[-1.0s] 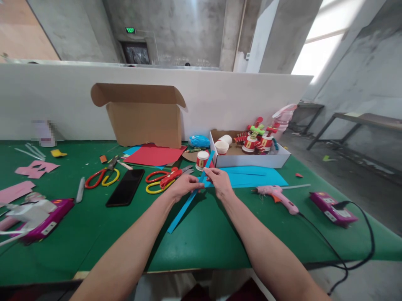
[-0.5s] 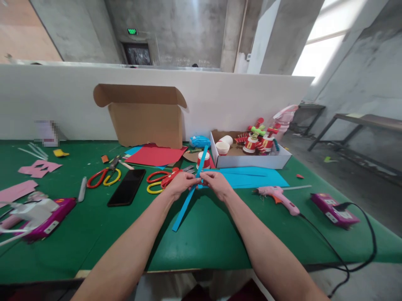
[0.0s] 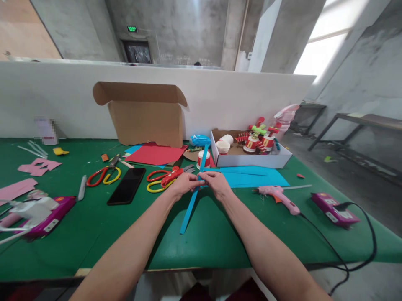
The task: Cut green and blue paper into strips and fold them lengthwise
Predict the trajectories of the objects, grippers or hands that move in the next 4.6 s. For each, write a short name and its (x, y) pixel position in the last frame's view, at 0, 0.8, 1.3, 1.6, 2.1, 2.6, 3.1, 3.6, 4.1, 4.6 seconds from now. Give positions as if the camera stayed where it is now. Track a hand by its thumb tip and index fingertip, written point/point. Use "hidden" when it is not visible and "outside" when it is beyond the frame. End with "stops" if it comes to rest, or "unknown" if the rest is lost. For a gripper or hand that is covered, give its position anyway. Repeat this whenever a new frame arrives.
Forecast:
long blue paper strip: (198, 184) (204, 179) (200, 184) (211, 172) (232, 158) (208, 180) (191, 176) (190, 170) (185, 169) (193, 167)
left hand: (209, 183)/(199, 187) (210, 187)/(203, 191) (209, 183)/(202, 187) (209, 187)/(205, 190) (205, 177)/(202, 182) (201, 169)/(203, 170) (187, 158)/(182, 166) (189, 161)/(184, 168) (184, 158)/(181, 164) (196, 165)/(191, 171)
right hand: (198, 173)/(198, 176) (206, 167)/(207, 170) (200, 169)/(202, 175) (215, 159)/(215, 164) (235, 152)/(235, 158) (202, 165)/(204, 174) (195, 171)/(187, 181) (189, 181)/(190, 185) (194, 175)/(190, 181) (192, 173)/(191, 181)

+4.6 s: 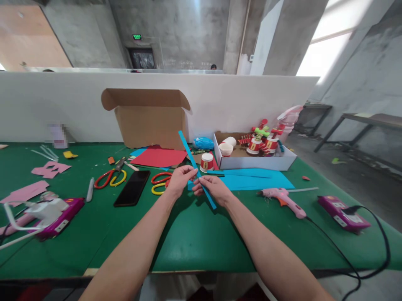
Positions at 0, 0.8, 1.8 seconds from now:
long blue paper strip: (197, 170) (192, 166) (185, 160)
right hand: (196, 176)/(194, 183) (196, 178)/(196, 183) (196, 176)/(199, 176)

